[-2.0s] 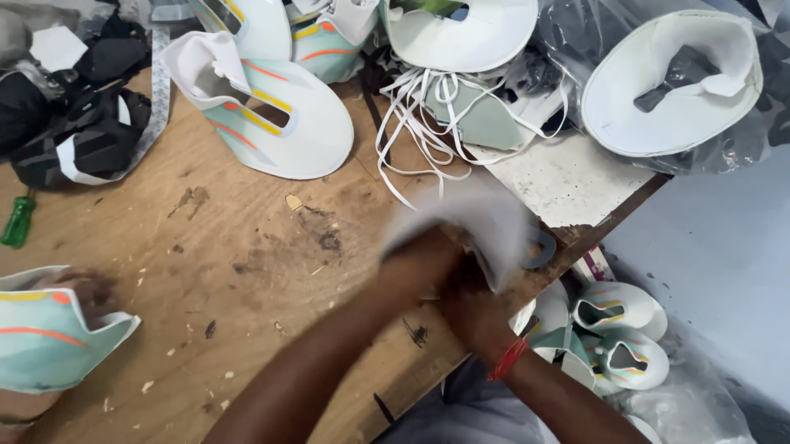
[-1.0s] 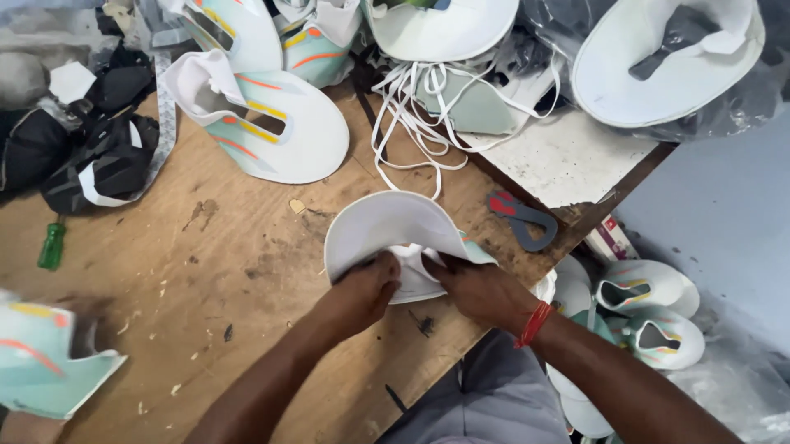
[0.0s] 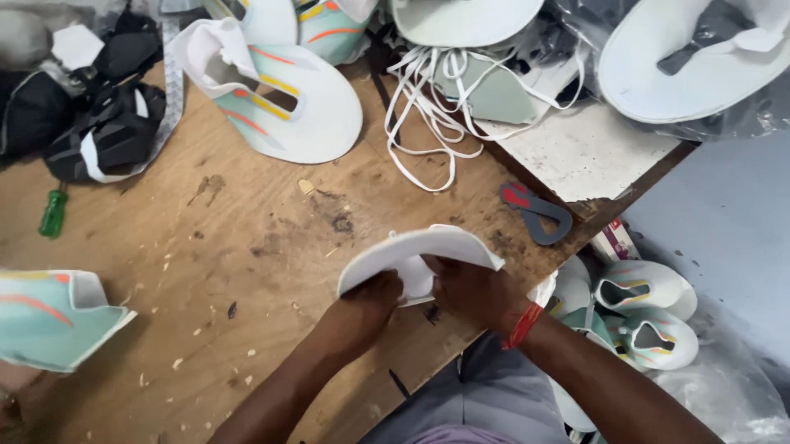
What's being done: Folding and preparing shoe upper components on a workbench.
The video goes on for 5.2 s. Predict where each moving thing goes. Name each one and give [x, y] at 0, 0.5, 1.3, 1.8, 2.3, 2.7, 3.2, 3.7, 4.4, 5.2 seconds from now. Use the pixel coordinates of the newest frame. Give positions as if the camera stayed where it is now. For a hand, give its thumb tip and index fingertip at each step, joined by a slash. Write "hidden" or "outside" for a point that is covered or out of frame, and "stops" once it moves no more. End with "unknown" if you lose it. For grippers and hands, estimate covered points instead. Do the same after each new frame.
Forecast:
white and mint shoe upper with orange stripes: [417, 257] [426, 232] [444, 237] [453, 227] [441, 211] [464, 226] [455, 254] [456, 240] [386, 228] [385, 256]
left hand: [394, 303]/[395, 294] [411, 280]/[409, 269] [431, 245]/[423, 211] [439, 229]/[437, 220] [433, 249]/[433, 231] [424, 263]/[424, 245] [459, 258]/[462, 226] [463, 258]/[472, 235] [438, 250]/[454, 219] [401, 255]/[405, 230]
right hand: [438, 279]/[420, 247] [438, 282]/[430, 254] [464, 276]/[453, 246] [465, 271]/[456, 237] [459, 271]/[451, 236] [467, 268]/[453, 237] [461, 259]/[450, 230] [478, 257]/[473, 229] [423, 274]/[421, 242] [439, 269]/[425, 245]

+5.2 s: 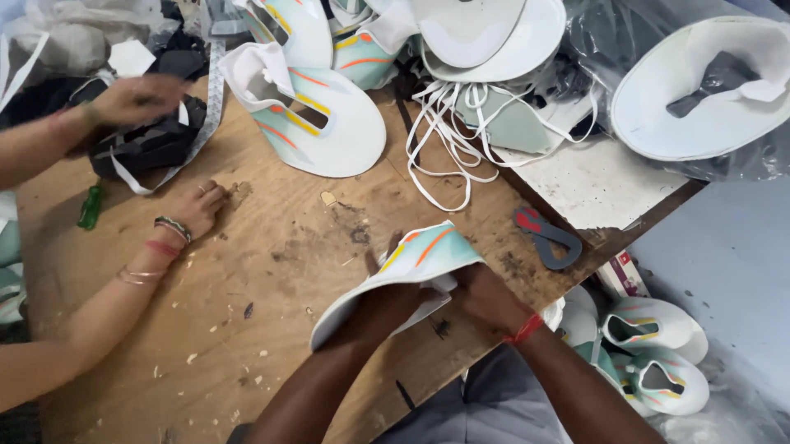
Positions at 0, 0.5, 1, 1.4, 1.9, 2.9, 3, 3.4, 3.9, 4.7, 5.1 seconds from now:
white and mint shoe upper with orange stripes: [401, 274] [418, 261] [406, 249] [408, 264] [432, 267] [472, 265] [481, 270] [485, 279] [491, 268] [492, 275] [492, 278]
left hand: [417, 274]/[422, 250] [441, 253]/[448, 244] [429, 240]/[435, 220] [424, 278]/[433, 249] [455, 310]/[457, 281] [455, 320]/[452, 260] [449, 325]/[446, 261] [438, 296]/[441, 264] [438, 272]/[447, 261] [443, 298]/[452, 282] [442, 321]/[446, 288]
right hand: [453, 290]/[441, 265] [470, 271]/[460, 250] [463, 270]/[452, 249] [437, 307]/[446, 270] [446, 285]/[439, 269] [453, 325]/[437, 308] [468, 282]/[450, 257] [455, 272]/[448, 255] [449, 262]/[456, 243] [459, 273]/[456, 248] [466, 281]/[457, 255]

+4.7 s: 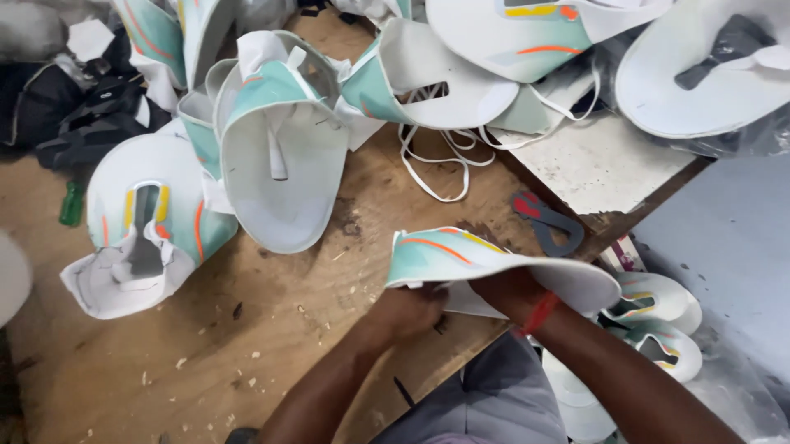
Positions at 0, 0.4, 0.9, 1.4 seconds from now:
white and mint shoe upper with orange stripes: [491, 266] [492, 270] [496, 288] [513, 257]
left hand: [441, 292]/[450, 274] [441, 315]/[445, 281] [464, 344]/[452, 290] [469, 368]/[474, 297]
right hand: [458, 265]/[454, 240] [465, 273]/[455, 246] [473, 311]/[463, 288] [493, 265]/[482, 247]

